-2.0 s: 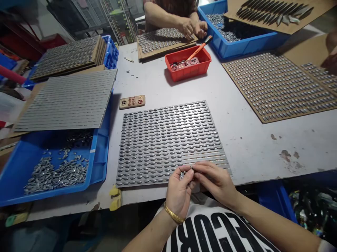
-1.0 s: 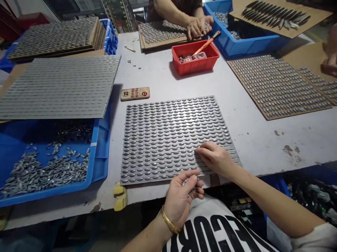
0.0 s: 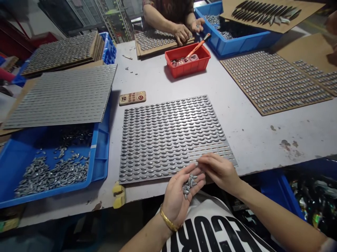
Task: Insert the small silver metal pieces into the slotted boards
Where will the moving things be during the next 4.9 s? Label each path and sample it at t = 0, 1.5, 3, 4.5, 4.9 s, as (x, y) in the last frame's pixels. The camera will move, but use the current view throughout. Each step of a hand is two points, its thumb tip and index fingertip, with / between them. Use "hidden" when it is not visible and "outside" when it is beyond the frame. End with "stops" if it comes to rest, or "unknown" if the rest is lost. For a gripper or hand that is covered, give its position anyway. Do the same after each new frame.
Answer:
handful of small silver metal pieces: (189, 185) (188, 195) (188, 195) (185, 188) (191, 201)
left hand: (191, 175)/(194, 167) (189, 181)/(190, 180) (187, 182)/(192, 179) (196, 184)/(194, 181) (191, 185)/(192, 184)
right hand: (204, 165)/(197, 162) (199, 160)/(191, 161) (204, 178)/(200, 178) (203, 183)/(200, 187) (204, 168)/(194, 169)

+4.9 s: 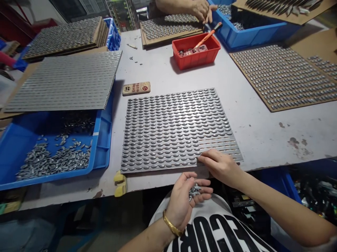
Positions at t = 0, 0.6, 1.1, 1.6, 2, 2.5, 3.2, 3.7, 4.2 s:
handful of small silver metal pieces: (194, 192) (188, 182) (190, 181) (192, 194) (192, 190) (191, 165) (189, 173) (192, 167) (193, 162)
left hand: (195, 176)/(196, 176) (199, 177)/(196, 176) (201, 176)/(199, 179) (196, 183)/(198, 177) (200, 180)/(201, 177) (204, 160)/(202, 162) (190, 161)/(192, 159) (193, 156)/(198, 154) (203, 153)/(204, 158)
right hand: (208, 161)/(198, 162) (208, 176)/(201, 173) (207, 181)/(203, 180) (208, 166)/(200, 166) (206, 163)/(200, 165) (210, 164)/(206, 161) (208, 142)/(203, 143) (206, 141)/(201, 142) (215, 162)/(206, 158)

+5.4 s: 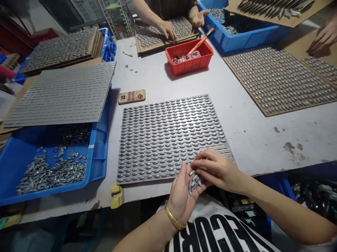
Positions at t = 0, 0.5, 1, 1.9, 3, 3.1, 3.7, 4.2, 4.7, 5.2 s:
handful of small silver metal pieces: (194, 182) (197, 188) (183, 190) (189, 180) (193, 188) (194, 189) (193, 197) (194, 198) (201, 204) (201, 207)
left hand: (185, 163)/(199, 162) (191, 165)/(205, 166) (186, 177)/(189, 172) (201, 174)/(198, 175) (186, 171)/(197, 167) (186, 171)/(197, 167) (189, 177)/(198, 176) (189, 178)/(199, 177) (193, 175)/(208, 173) (196, 179)/(212, 180)
right hand: (202, 168)/(193, 165) (208, 177)/(197, 175) (206, 161)/(199, 162) (207, 177)/(202, 178) (207, 178)/(196, 171) (206, 182)/(196, 178) (214, 172)/(208, 172) (211, 170)/(202, 170) (205, 190)/(195, 189) (211, 195)/(206, 198)

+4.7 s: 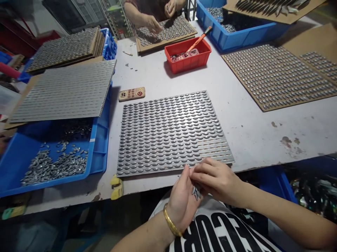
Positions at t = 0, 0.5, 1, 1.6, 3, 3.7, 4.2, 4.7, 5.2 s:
handful of small silver metal pieces: (196, 192) (196, 195) (192, 194) (190, 188) (189, 167) (200, 172) (194, 170) stops
left hand: (188, 166)/(204, 164) (191, 169)/(207, 170) (188, 171)/(199, 173) (182, 165)/(196, 164) (184, 155)/(192, 155) (197, 157)/(204, 157) (193, 157)/(199, 157) (188, 154)/(196, 153) (186, 153)/(195, 152)
right hand: (200, 179)/(190, 178) (206, 184)/(202, 187) (206, 166)/(198, 167) (206, 167)/(198, 164) (204, 143)/(199, 142) (209, 156)/(204, 158) (205, 146)/(201, 149) (207, 148)/(200, 147) (211, 163)/(204, 162)

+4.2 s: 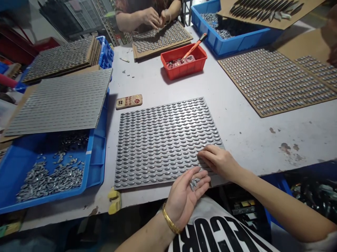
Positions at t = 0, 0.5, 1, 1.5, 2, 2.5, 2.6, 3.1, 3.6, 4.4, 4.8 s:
left hand: (192, 170)/(199, 169) (187, 167)/(195, 165) (185, 166)/(194, 164) (185, 169)/(195, 168) (184, 164)/(196, 161) (185, 170)/(193, 168) (183, 172)/(191, 170) (183, 171)/(192, 170) (188, 170)/(198, 168) (184, 172)/(190, 170) (184, 174)/(190, 171)
right hand: (204, 156)/(200, 158) (206, 159)/(199, 157) (210, 177)/(203, 175) (207, 165)/(198, 162) (204, 178)/(194, 170) (215, 171)/(211, 168) (214, 169)/(207, 166) (209, 168)/(201, 167) (207, 182)/(199, 180) (213, 173)/(203, 171) (212, 173)/(203, 171)

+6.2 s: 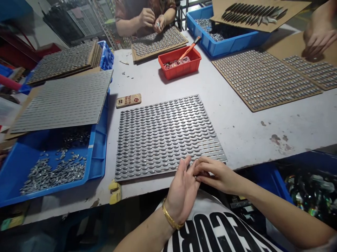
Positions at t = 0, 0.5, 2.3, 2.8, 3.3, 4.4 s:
handful of small silver metal pieces: hidden hidden hidden (54, 160) (60, 166) (178, 166)
small silver metal piece: (195, 176) (205, 165) (209, 161) (207, 153) (205, 147) (208, 140)
left hand: (181, 159)/(191, 155) (156, 165)/(165, 160) unknown
right hand: (200, 177)/(195, 177) (209, 168)/(205, 162) (217, 164)/(209, 162) (215, 157)/(208, 156) (211, 153)/(205, 151) (212, 143)/(210, 141)

